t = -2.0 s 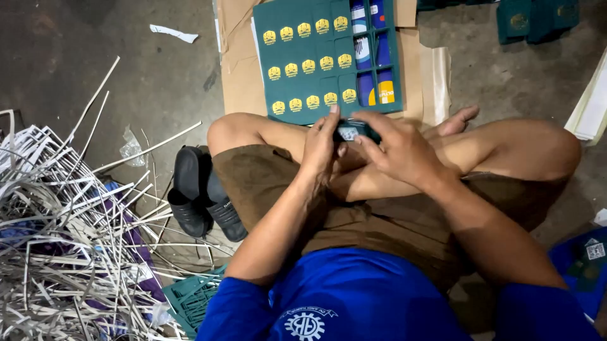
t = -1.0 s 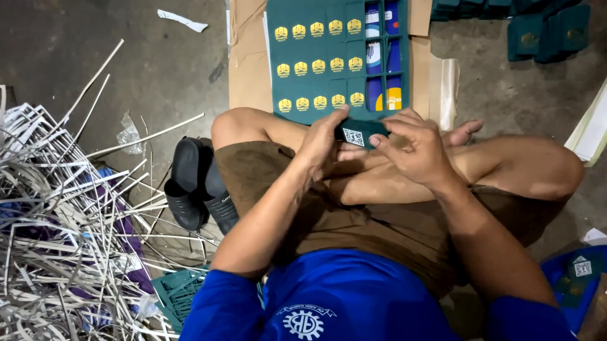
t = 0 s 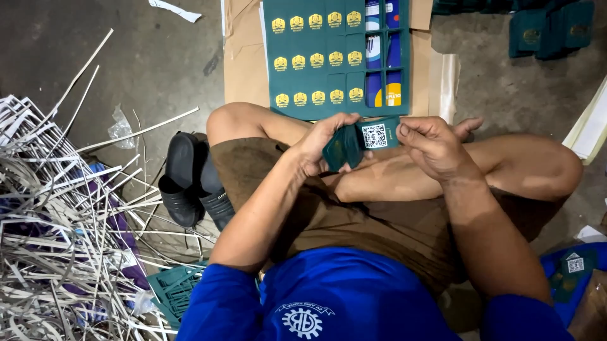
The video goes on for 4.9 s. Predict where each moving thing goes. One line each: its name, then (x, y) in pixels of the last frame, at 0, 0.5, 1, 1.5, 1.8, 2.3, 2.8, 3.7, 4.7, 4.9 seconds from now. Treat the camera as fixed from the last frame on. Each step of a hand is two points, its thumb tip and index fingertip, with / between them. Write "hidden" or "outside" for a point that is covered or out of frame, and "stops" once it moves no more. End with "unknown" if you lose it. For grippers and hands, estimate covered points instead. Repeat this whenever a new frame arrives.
stack of green tags: (362, 139) (355, 125) (373, 118) (369, 140) (369, 142) (373, 138) (437, 79) (549, 21) (542, 20) (542, 20)
left hand: (355, 113)/(370, 136) (364, 108)/(364, 109) (398, 162)/(379, 85) (392, 165)/(387, 108) (387, 173)/(379, 108) (384, 161)/(382, 110) (385, 130)/(362, 69) (344, 122)/(327, 93) (326, 18)/(322, 14) (319, 14)/(317, 5)
right hand: (407, 132)/(393, 131) (368, 143)/(368, 127) (378, 137)/(382, 133) (373, 147)/(375, 137) (372, 153)/(377, 144) (377, 147)/(376, 130) (432, 99)/(447, 92) (534, 37)/(567, 11) (376, 22)/outside (349, 18)/(363, 1)

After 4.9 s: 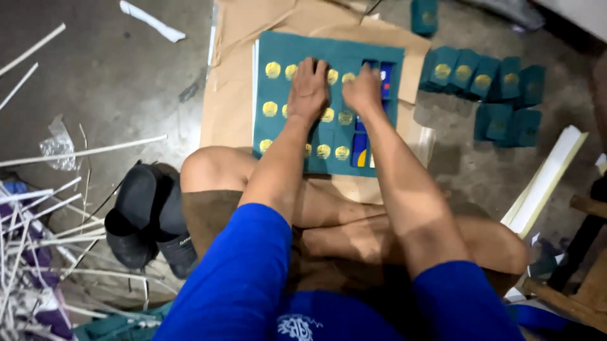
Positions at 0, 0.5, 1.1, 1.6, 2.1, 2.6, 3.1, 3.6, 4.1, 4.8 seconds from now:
left hand: (328, 76)/(327, 67) (324, 79)/(327, 68) (322, 79)/(327, 61) (323, 80)/(331, 55) (323, 79)/(331, 54) (324, 82)/(331, 60) (366, 81)/(345, 79) (359, 77)/(342, 71) (362, 77)/(348, 68) (359, 87)/(349, 71)
right hand: (349, 80)/(364, 67) (358, 76)/(362, 75) (356, 63)/(350, 63) (364, 53)/(353, 58) (363, 53)/(354, 56) (363, 60)/(348, 66) (361, 67)/(347, 77) (370, 58)/(355, 60) (375, 64)/(363, 75) (360, 90)/(363, 71)

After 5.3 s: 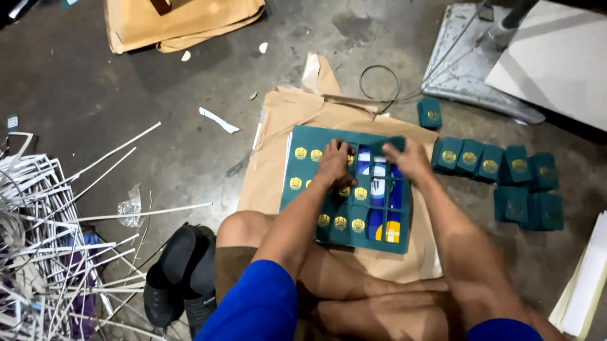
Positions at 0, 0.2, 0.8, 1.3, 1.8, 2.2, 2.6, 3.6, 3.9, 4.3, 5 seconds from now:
stack of green tags: (389, 147) (410, 143) (405, 244) (378, 255) (377, 266) (377, 273) (377, 274) (383, 259) (371, 260) (375, 264) (374, 271)
left hand: (353, 184)/(351, 153) (358, 189)/(355, 156) (393, 266)/(413, 218) (373, 229)/(371, 232) (370, 247)/(385, 265) (377, 254)/(398, 277) (379, 253)/(394, 285) (359, 231)/(364, 228) (366, 233)/(365, 243) (366, 235)/(368, 246) (371, 248)/(382, 260)
right hand: (382, 154)/(383, 147) (410, 141)/(407, 135) (391, 252)/(409, 207) (384, 270)/(390, 256) (396, 268)/(390, 269) (409, 267)/(399, 264) (414, 266)/(397, 263) (392, 268)/(394, 256) (386, 275)/(386, 258) (391, 274)/(388, 258) (413, 276)/(404, 266)

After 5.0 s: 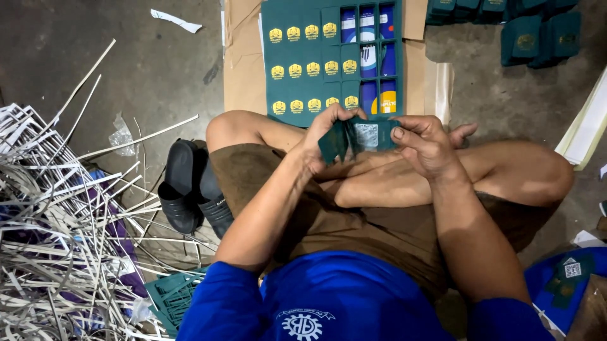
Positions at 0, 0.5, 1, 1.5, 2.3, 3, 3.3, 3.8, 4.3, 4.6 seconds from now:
stack of green tags: (358, 136) (355, 140) (354, 142) (354, 143) (361, 133) (359, 141) (360, 140) (360, 140) (366, 125) (365, 126)
left hand: (349, 112)/(362, 121) (350, 114)/(365, 121) (351, 115)/(363, 124) (352, 115)/(363, 125) (346, 105)/(351, 113) (351, 114)/(364, 123) (354, 113)/(367, 122) (355, 113)/(368, 121) (345, 108)/(360, 110) (345, 108)/(361, 109)
right hand: (400, 132)/(390, 125) (399, 133)/(388, 128) (396, 133)/(383, 132) (395, 134)/(380, 134) (389, 121)/(369, 120) (396, 136)/(385, 129) (402, 132)/(394, 129) (404, 129)/(393, 123) (391, 119)/(393, 102) (389, 120)/(394, 105)

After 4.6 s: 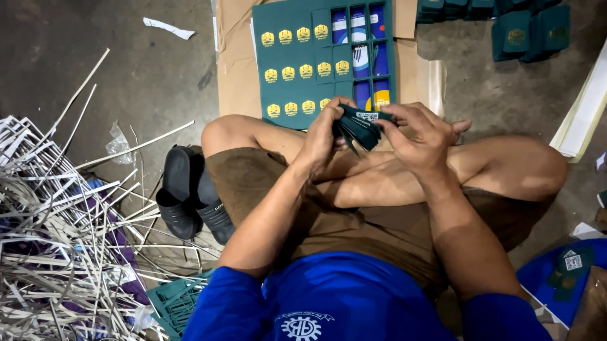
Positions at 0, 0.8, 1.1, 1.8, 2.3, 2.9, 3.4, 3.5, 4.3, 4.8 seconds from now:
stack of green tags: (358, 127) (371, 112) (369, 114) (369, 119) (378, 120) (360, 144) (340, 119) (333, 108) (327, 104) (326, 102)
single green QR tag: hidden (393, 99) (386, 100) (383, 106) (508, 194) outside hidden hidden hidden hidden
left hand: (338, 110)/(354, 110) (341, 110)/(356, 106) (343, 112)/(353, 108) (350, 111)/(356, 111) (341, 115)/(350, 120) (362, 110)/(373, 125) (326, 97)/(336, 106) (317, 90)/(326, 97) (309, 92)/(318, 98) (312, 89)/(319, 96)
right hand: (381, 121)/(387, 106) (399, 102)/(400, 105) (392, 103)/(402, 94) (393, 101)/(399, 104) (401, 113)/(405, 108) outside/(600, 283) outside (516, 61)/(514, 57) outside outside

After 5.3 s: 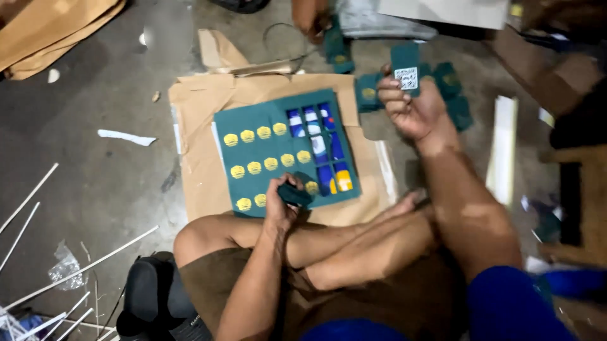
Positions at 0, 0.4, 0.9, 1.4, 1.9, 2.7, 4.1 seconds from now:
stack of green tags: (295, 194) (319, 225) (359, 216) (358, 212) (351, 213) (346, 226) (350, 235)
single green QR tag: (406, 69) (420, 161) hidden hidden hidden hidden hidden
left hand: (283, 177)/(292, 182) (304, 201)/(316, 205) (343, 199)/(351, 187) (338, 196)/(350, 187) (328, 191)/(340, 189) (341, 207)/(334, 198) (336, 213)/(360, 228)
right hand: (401, 78)/(390, 71) (434, 141)/(406, 158) (374, 197)/(371, 200) (374, 191)/(361, 196) (375, 241)/(359, 208) (342, 237)/(353, 217) (375, 221)/(362, 219)

